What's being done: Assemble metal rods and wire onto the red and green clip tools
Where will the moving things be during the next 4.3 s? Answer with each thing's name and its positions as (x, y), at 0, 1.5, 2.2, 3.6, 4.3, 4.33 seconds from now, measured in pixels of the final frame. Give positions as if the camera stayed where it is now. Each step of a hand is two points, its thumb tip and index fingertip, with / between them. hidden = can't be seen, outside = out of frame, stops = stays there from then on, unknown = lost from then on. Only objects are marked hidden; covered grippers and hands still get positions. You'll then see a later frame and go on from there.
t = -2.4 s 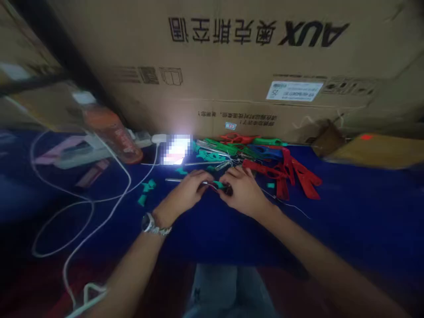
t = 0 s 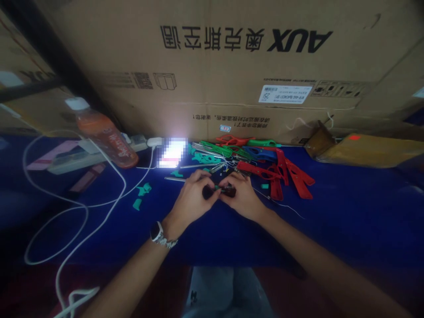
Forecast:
red plastic tool body with wires: (225, 190) (224, 191) (227, 191) (227, 179) (236, 170) (236, 170)
small green plastic piece: hidden (211, 176) (212, 176) (204, 172) stops
silver metal rod: (178, 179) (180, 175) (183, 168) (181, 144) (187, 155) (186, 155)
left hand: (217, 190)/(215, 190) (213, 181)/(209, 182) (214, 181)/(211, 180) (206, 176)/(204, 175) (206, 176)/(207, 168) (205, 175)/(207, 168)
right hand: (219, 193)/(220, 189) (228, 199)/(229, 192) (225, 201)/(231, 197) (219, 187)/(225, 184) (230, 178)/(238, 179) (230, 179)/(238, 179)

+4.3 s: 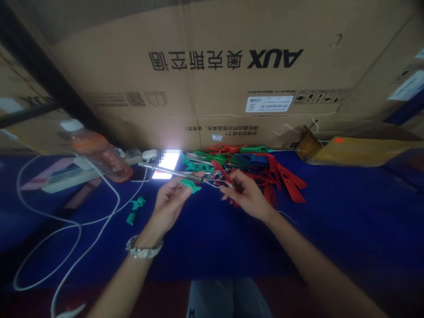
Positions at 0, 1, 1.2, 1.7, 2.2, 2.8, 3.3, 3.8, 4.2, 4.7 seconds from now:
red plastic tool body with wires: (227, 179) (219, 191) (223, 187) (229, 182) (224, 189) stops
small green plastic piece: (191, 185) (201, 161) (190, 159) hidden hidden (201, 179) (215, 186) stops
silver metal rod: (171, 171) (190, 152) (190, 160) (183, 160) (176, 161) (186, 173) stops
left hand: (194, 187)/(196, 179) (202, 160)/(199, 163) (194, 158)/(193, 162) (190, 161)/(186, 164) (192, 164)/(190, 167) (203, 179)/(199, 182) (218, 189)/(215, 190) (217, 188)/(218, 191) (218, 188)/(217, 196) (216, 189)/(216, 199)
right hand: (220, 188)/(229, 188) (212, 201)/(222, 197) (217, 195)/(227, 192) (220, 187)/(230, 186) (217, 196)/(223, 193) (218, 197)/(224, 194) (217, 197)/(222, 194) (218, 195)/(222, 192) (217, 197)/(221, 193) (218, 194)/(223, 188)

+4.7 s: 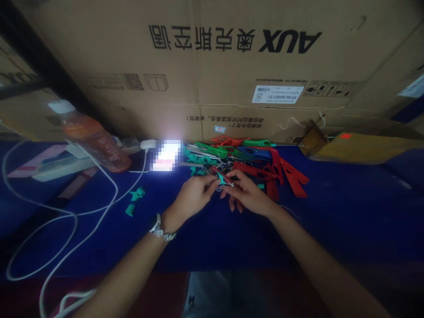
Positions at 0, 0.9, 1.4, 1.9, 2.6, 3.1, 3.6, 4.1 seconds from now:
left hand: (219, 182)/(218, 192) (221, 180)/(215, 193) (222, 181)/(216, 195) (220, 177)/(219, 187) (223, 179)/(220, 184) (224, 182)/(219, 182) (224, 183)/(222, 183) (225, 184)/(222, 189)

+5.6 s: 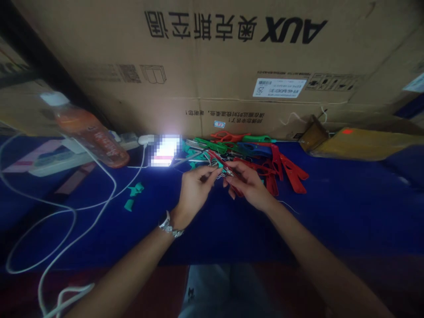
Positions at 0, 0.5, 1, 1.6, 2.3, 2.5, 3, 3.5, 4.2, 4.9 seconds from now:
right hand: (225, 177)/(224, 167) (225, 174)/(222, 163) (227, 177)/(221, 161) (231, 169)/(235, 170) (233, 168)/(236, 168) (235, 168)/(238, 168) (236, 167)/(239, 168) (235, 168)/(238, 167) (228, 171)/(229, 171) (230, 171)/(232, 169)

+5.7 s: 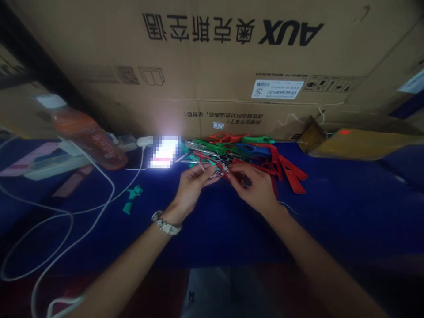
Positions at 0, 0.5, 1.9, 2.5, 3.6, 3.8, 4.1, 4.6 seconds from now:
small green plastic piece: (213, 165) (213, 164) (211, 162) (211, 163) (213, 166) (209, 168) (207, 170) (206, 171)
left hand: (217, 168)/(216, 167) (217, 167)/(215, 166) (216, 166)/(214, 166) (214, 165)/(212, 166) (212, 164)/(214, 163) (210, 161)/(210, 160) (210, 160)/(208, 165) (203, 155)/(204, 162)
right hand: (230, 176)/(229, 173) (229, 175)/(227, 173) (230, 175)/(228, 172) (231, 174)/(227, 173) (226, 173)/(221, 176) (224, 176)/(219, 177) (222, 178)/(218, 179) (221, 178)/(217, 180)

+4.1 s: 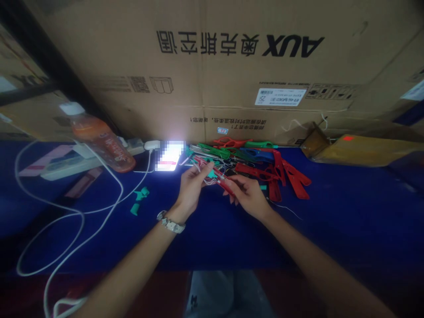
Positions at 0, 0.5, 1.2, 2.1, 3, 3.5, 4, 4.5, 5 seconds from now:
small green plastic piece: (212, 174) (211, 174) (210, 178) (215, 178) (214, 179) (213, 182) (211, 183) (213, 181) (216, 178)
silver metal rod: (187, 159) (186, 159) (186, 160) (185, 160) (165, 151) (153, 138) (156, 141) (163, 139) (168, 125)
left hand: (214, 164)/(212, 169) (208, 159)/(209, 166) (203, 156)/(207, 165) (187, 153)/(202, 161) (191, 151)/(188, 153) (191, 148)/(190, 148) (193, 149)/(198, 149) (197, 150)/(203, 146) (196, 142)/(205, 141)
right hand: (226, 181)/(222, 182) (225, 182)/(221, 184) (221, 189)/(219, 189) (223, 185)/(220, 192) (223, 186)/(223, 194) (221, 187)/(222, 196) (220, 188)/(223, 200) (222, 186)/(223, 196) (225, 183)/(225, 194)

